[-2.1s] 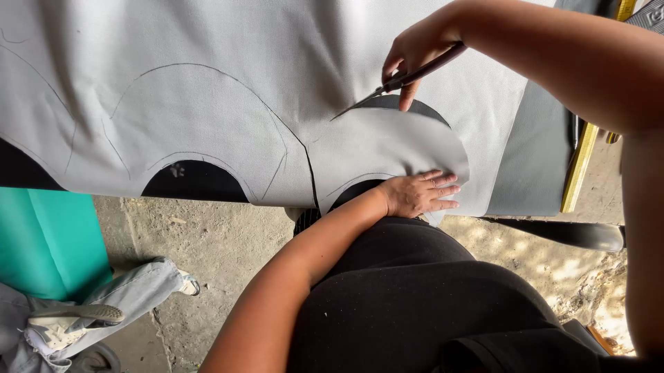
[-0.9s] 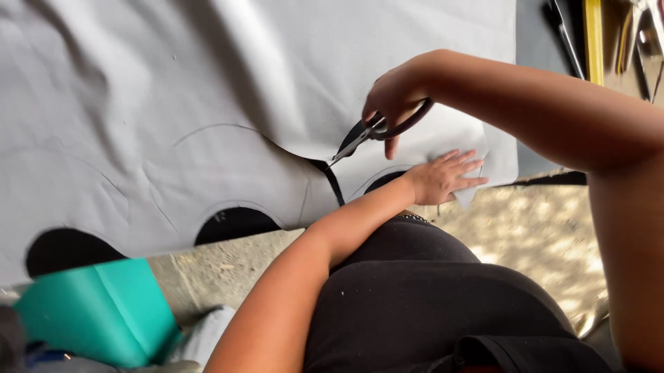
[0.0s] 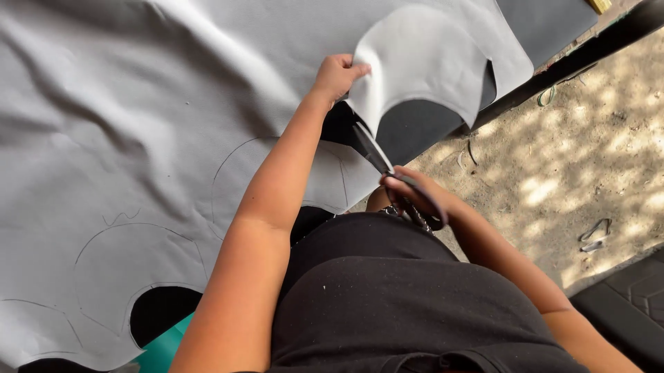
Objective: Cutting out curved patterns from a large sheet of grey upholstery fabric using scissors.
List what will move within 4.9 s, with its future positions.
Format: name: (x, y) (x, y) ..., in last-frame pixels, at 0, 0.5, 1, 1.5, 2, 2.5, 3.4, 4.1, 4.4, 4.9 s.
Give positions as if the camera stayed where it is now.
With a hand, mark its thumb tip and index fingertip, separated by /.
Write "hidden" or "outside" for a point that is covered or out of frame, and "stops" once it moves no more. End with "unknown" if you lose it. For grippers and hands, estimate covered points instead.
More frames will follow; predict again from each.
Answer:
scissors with dark handles: (394, 176) (362, 167) (356, 162) (355, 156) (363, 171) (411, 201) (409, 181) (410, 177) (410, 176) (405, 164)
curved grey fabric piece: (415, 57) (378, 57) (377, 59) (381, 55) (376, 44) (337, 79) (339, 76) (343, 84) (351, 92) (358, 100)
left hand: (369, 67)/(368, 72) (360, 71)/(358, 72) (359, 71)/(351, 78) (362, 72)/(347, 82) (348, 64)/(347, 64) (348, 149)/(316, 113) (389, 152)/(388, 140) (388, 157)/(392, 156) (393, 168)/(398, 165) (394, 179)/(401, 174)
right hand: (385, 180)/(391, 196) (350, 161)/(355, 178) (344, 156)/(349, 166) (342, 150)/(348, 162) (349, 166)/(363, 184) (402, 202)/(403, 213) (400, 181)/(405, 198) (401, 179)/(408, 190) (402, 173)/(407, 187) (397, 158)/(395, 172)

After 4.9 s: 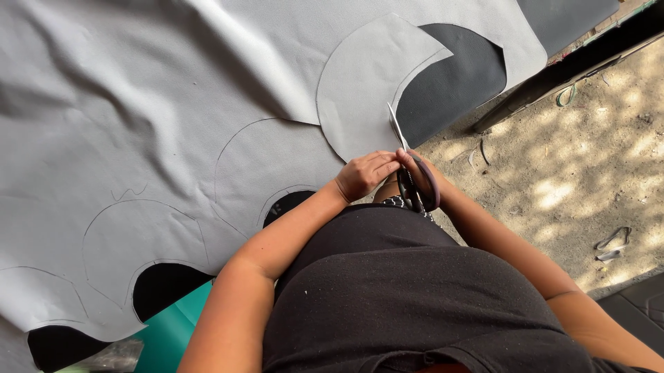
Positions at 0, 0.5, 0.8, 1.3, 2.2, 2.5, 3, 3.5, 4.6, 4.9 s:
scissors with dark handles: (408, 154) (410, 156) (416, 167) (419, 165) (414, 155) (420, 149) (429, 152) (430, 146) (445, 124) (443, 122)
curved grey fabric piece: (360, 85) (362, 82) (371, 81) (371, 83) (373, 62) (374, 81) (383, 83) (383, 88) (404, 86) (401, 83)
left hand: (394, 167)/(401, 162) (360, 113)/(323, 74) (360, 111)/(332, 88) (360, 109)/(337, 95) (364, 94)/(359, 82) (376, 101)/(346, 58) (385, 108)/(355, 61) (388, 125)/(364, 92) (416, 165)/(390, 126) (408, 168)/(384, 135)
right hand: (399, 147)/(397, 162) (400, 150)/(400, 167) (406, 165)/(407, 184) (408, 170)/(417, 183) (403, 162)/(405, 172) (410, 167)/(406, 151) (416, 168)/(409, 150) (416, 152)/(410, 142) (432, 131)/(423, 117) (434, 129)/(420, 117)

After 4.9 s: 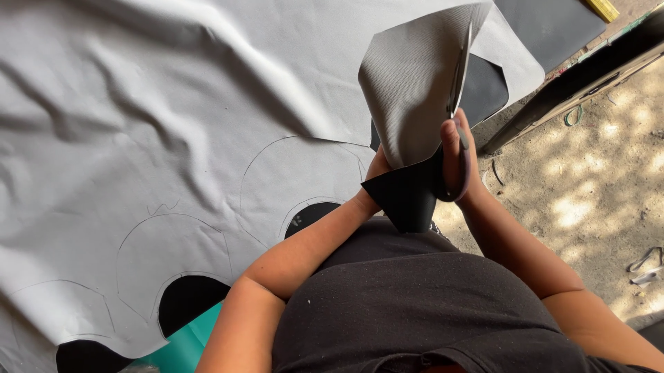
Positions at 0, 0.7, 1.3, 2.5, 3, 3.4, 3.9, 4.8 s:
scissors with dark handles: (455, 120) (453, 91) (429, 148) (410, 129) (397, 125) (400, 118) (410, 98) (345, 224)
curved grey fabric piece: (413, 93) (404, 101) (376, 129) (363, 138) (362, 114) (373, 107) (373, 107) hidden
left hand: (425, 170)/(400, 143) (400, 161)/(379, 151) (402, 174)/(384, 173) (343, 109)/(332, 113) (347, 107)/(339, 127) (365, 104)/(352, 121) (366, 106)/(351, 123) (281, 259)/(271, 249)
right hand: (447, 125)/(433, 119) (454, 85)/(436, 97) (414, 136)/(419, 151) (400, 135)/(396, 131) (391, 138)/(384, 128) (393, 129)/(389, 126) (386, 114)/(401, 93) (338, 232)/(338, 230)

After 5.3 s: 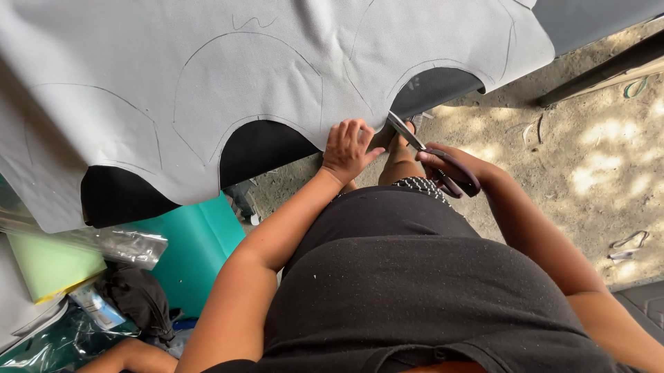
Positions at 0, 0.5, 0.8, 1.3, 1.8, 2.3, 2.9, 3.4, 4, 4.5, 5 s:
scissors with dark handles: (425, 151) (408, 142) (404, 140) (378, 113) (436, 127) (492, 176) (487, 136) (490, 124) (503, 90) (514, 73) (530, 60)
curved grey fabric piece: (431, 26) (431, 26) (431, 26) (431, 26) (431, 26) (446, 16) (438, 16) stops
large grey fabric sheet: (249, 62) (248, 63) (246, 62) (241, 60) (242, 14) outside stops
left hand: (379, 146)/(366, 132) (376, 130)/(378, 128) (375, 129)/(377, 129) (375, 131)/(376, 133) (419, 146)/(414, 147) (499, 74)/(487, 80) (490, 76)/(482, 70) (490, 82)/(481, 72) (493, 84)/(484, 72) (496, 86)/(484, 76) (492, 91)/(485, 58)
right hand: (417, 155)/(422, 167) (397, 150)/(404, 152) (396, 146)/(405, 156) (364, 116)/(374, 121) (420, 131)/(425, 130) (489, 176)/(476, 176) (491, 131)/(470, 135) (486, 119)/(471, 132) (496, 83)/(487, 101) (506, 68)/(497, 88) (521, 59)/(517, 72)

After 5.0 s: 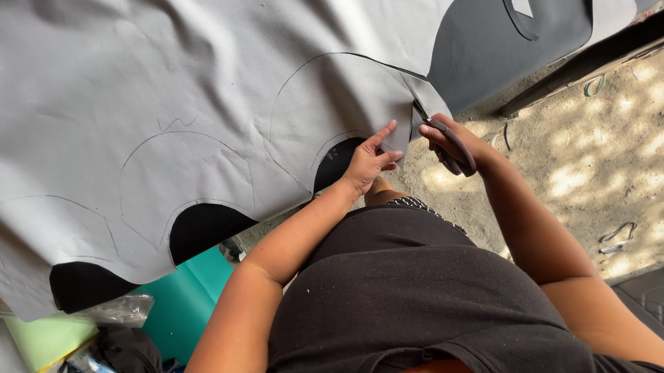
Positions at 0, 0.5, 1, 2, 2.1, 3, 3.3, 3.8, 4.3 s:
scissors with dark handles: (431, 124) (430, 117) (418, 95) (408, 127) (428, 117) (397, 43) (367, 45) (354, 44) (334, 39)
curved grey fabric piece: (337, 95) (331, 97) (329, 99) (327, 100) (327, 100) (314, 102) stops
left hand: (404, 153)/(395, 123) (399, 157)/(390, 126) (400, 159)/(393, 128) (360, 167)/(362, 153) (373, 151)/(387, 136) (396, 83)/(382, 91) (399, 85)/(386, 95) (392, 88)/(394, 97) (391, 93)/(397, 95)
right hand: (419, 127)/(425, 132) (420, 128)/(431, 133) (408, 109)/(419, 105) (400, 144)/(408, 134) (419, 135)/(422, 128) (394, 55)/(408, 58) (365, 62)/(375, 57) (353, 66)/(357, 53) (346, 57)/(347, 49)

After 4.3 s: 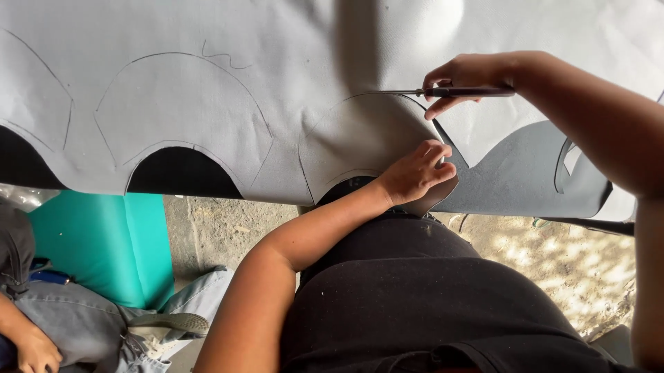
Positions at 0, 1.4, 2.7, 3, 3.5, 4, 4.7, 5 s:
scissors with dark handles: (431, 92) (382, 86) (359, 101) (528, 102) (362, 173) (298, 187) (287, 191) (289, 184)
curved grey fabric piece: (368, 133) (368, 140) (373, 143) (392, 139) (342, 4) (282, 7) (278, 23) (276, 45)
left hand: (439, 164)/(444, 171) (442, 175)/(448, 185) (449, 160)/(447, 142) (377, 118)/(371, 83) (298, 43)/(284, 20) (263, 117)/(276, 77) (270, 118)/(278, 120) (270, 145)/(279, 143)
right hand: (432, 116)/(435, 108) (388, 114)/(399, 94) (370, 140)/(374, 104) (505, 118)/(514, 108) (344, 177)/(351, 170) (285, 189)/(285, 195) (274, 193)/(277, 204) (276, 186)/(281, 191)

